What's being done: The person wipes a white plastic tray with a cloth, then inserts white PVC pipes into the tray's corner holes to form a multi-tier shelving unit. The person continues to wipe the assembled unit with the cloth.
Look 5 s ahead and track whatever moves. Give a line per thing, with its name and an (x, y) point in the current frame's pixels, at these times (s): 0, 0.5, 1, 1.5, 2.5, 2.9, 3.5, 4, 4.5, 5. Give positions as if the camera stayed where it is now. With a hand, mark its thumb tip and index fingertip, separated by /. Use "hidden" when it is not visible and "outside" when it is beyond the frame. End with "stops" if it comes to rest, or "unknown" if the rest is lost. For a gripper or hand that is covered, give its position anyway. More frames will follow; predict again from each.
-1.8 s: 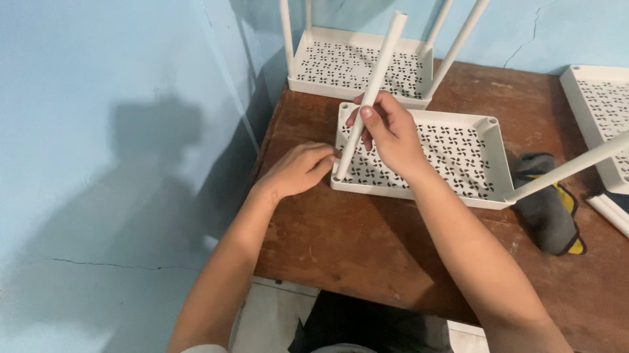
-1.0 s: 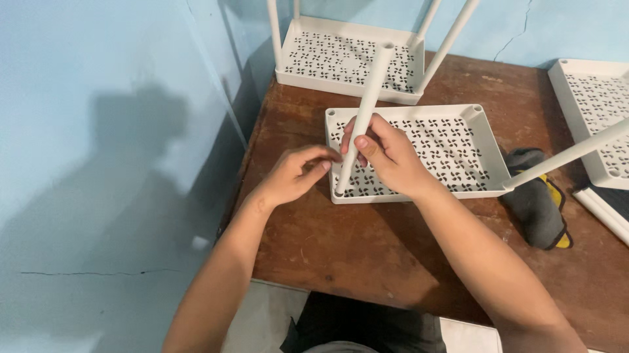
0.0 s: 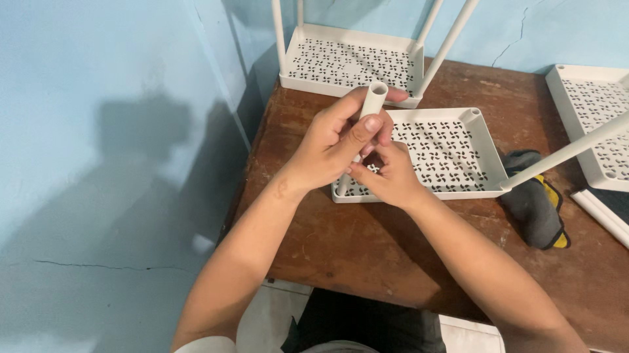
white PVC pipe: (361, 135) (353, 131) (352, 135) (351, 144) (352, 145) (347, 147) (347, 147) (349, 147) (345, 145) (341, 158)
left hand: (378, 120)/(398, 101) (370, 108)/(387, 83) (363, 115)/(380, 106) (342, 119)/(353, 150) (361, 143)/(367, 148) (344, 137)/(353, 161) (341, 157)/(341, 178) (351, 182)/(346, 167) (349, 185)/(353, 163) (364, 147)/(345, 166)
right hand: (351, 166)/(356, 149) (342, 164)/(350, 154) (343, 169)/(344, 153) (337, 193)/(333, 185) (361, 203)/(362, 195) (360, 205)/(361, 198) (362, 206)/(362, 199) (402, 208)/(397, 195) stops

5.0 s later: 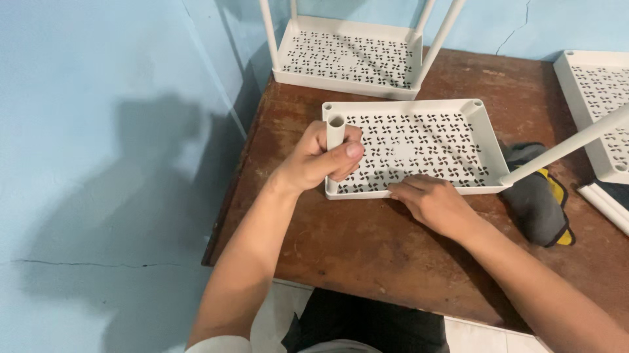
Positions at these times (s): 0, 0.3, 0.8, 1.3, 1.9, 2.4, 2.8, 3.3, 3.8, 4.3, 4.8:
white perforated plastic tray: (413, 149) (412, 154) (412, 145) (416, 147) (427, 142) (458, 149) (484, 147) (491, 145) (485, 137) (482, 137) (482, 143)
white PVC pipe: (334, 152) (339, 144) (332, 136) (340, 138) (457, 167) (578, 183) outside outside outside (628, 174) outside
left hand: (356, 141)/(338, 160) (345, 158)/(354, 174) (317, 173)/(332, 165) (326, 175)/(337, 166) (368, 192)/(382, 194) (430, 210)/(448, 214) (474, 212)/(494, 216) (481, 212)/(504, 211) (530, 210)/(539, 200) (524, 207)/(533, 201) (567, 250)/(573, 250)
right hand: (400, 201)/(392, 188) (390, 194)/(387, 170) (327, 145)/(321, 134) (335, 149)/(335, 137) (434, 176)/(429, 171) (543, 181)/(522, 168) (606, 147)/(599, 179) (588, 142)/(587, 169) (581, 150)/(575, 180) (554, 166)/(546, 188) (624, 255)/outside

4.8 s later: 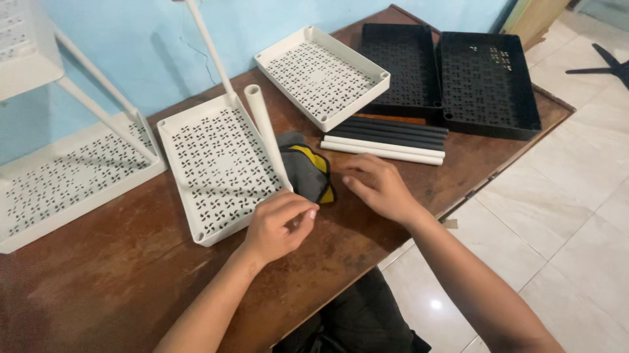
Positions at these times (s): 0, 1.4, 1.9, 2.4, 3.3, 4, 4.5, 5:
white PVC pipe: (381, 153) (359, 167) (368, 187) (243, 170) (176, 179) (176, 182) (168, 188) (183, 192)
left hand: (310, 210)/(312, 207) (323, 128)/(341, 140) (314, 218)/(327, 202) (229, 244)/(233, 221) (203, 224)/(200, 211) (193, 221)/(177, 194) (116, 154)/(153, 170) (177, 176)/(188, 194)
right hand: (347, 179)/(342, 165) (396, 184)/(394, 190) (409, 153)/(407, 149) (245, 177)/(234, 158) (231, 241)/(225, 230) (215, 240)/(210, 221) (187, 226)/(182, 222) (200, 230)/(198, 224)

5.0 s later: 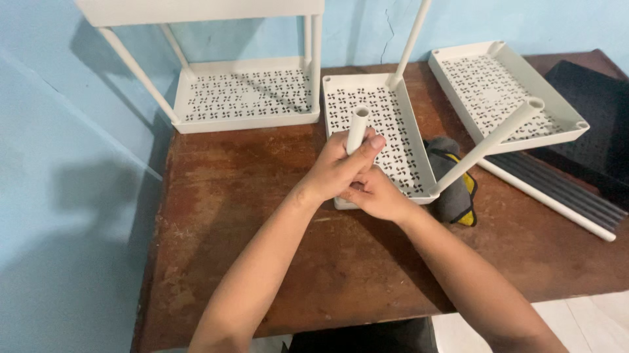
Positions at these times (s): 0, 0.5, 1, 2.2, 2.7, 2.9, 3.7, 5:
white perforated plastic tray: (378, 135) (395, 146) (388, 147) (377, 139) (376, 138) (376, 141) (378, 143) (394, 139)
white PVC pipe: (352, 152) (346, 149) (356, 158) (357, 156) (360, 166) (360, 159) (358, 167) (451, 175)
left hand: (380, 138)/(368, 157) (374, 146)/(355, 170) (382, 158)/(370, 175) (385, 160)/(370, 169) (382, 160)/(358, 179) (382, 153)/(356, 167) (390, 154)/(363, 179) (385, 206)/(386, 201)
right hand: (337, 191)/(334, 184) (345, 195)/(345, 189) (348, 204)/(347, 200) (366, 216)/(372, 208) (367, 218)/(372, 210) (367, 218)/(373, 211) (368, 220)/(373, 212) (415, 165)/(425, 197)

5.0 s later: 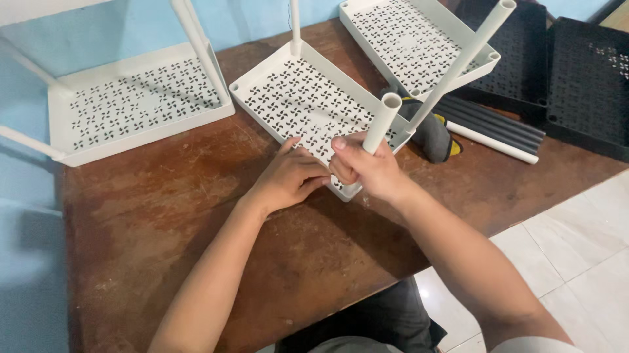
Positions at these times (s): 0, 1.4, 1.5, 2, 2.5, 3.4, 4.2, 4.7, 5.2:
white perforated plastic tray: (317, 113) (296, 202) (284, 201) (253, 168) (251, 165) (251, 159) stops
white PVC pipe: (372, 140) (441, 161) (423, 153) (358, 116) (360, 115) (370, 100) (385, 98) (390, 96) (370, 109)
left hand: (325, 183)/(325, 178) (325, 228)/(330, 217) (317, 225)/(321, 213) (283, 202)/(286, 193) (289, 201)/(292, 189) (382, 98)/(365, 123) (390, 88)/(374, 106) (377, 99)/(351, 123) (376, 113)/(368, 136)
right hand: (336, 139)/(354, 168) (397, 129)/(411, 149) (377, 125)/(396, 145) (323, 136)/(348, 148) (327, 127)/(340, 146) (343, 181)/(341, 155) (339, 179)/(338, 149) stops

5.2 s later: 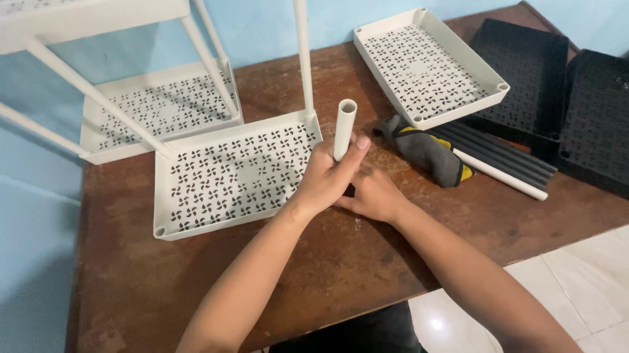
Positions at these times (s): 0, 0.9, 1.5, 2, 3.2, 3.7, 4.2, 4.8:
white PVC pipe: (498, 174) (498, 174) (498, 174) (498, 174) (498, 174) (469, 172) (463, 167) (401, 198)
left hand: (363, 143)/(357, 165) (363, 121)/(356, 140) (351, 174)/(349, 154) (308, 206)/(321, 196) (363, 219)/(373, 216) (464, 188)/(473, 183) (456, 174)/(459, 172) (372, 192)/(376, 180)
right hand: (334, 204)/(334, 171) (330, 206)/(331, 175) (332, 201)/(331, 170) (320, 137)/(334, 156) (382, 196)/(376, 172) (504, 194)/(502, 178) (516, 196)/(515, 186) (446, 226)/(435, 221)

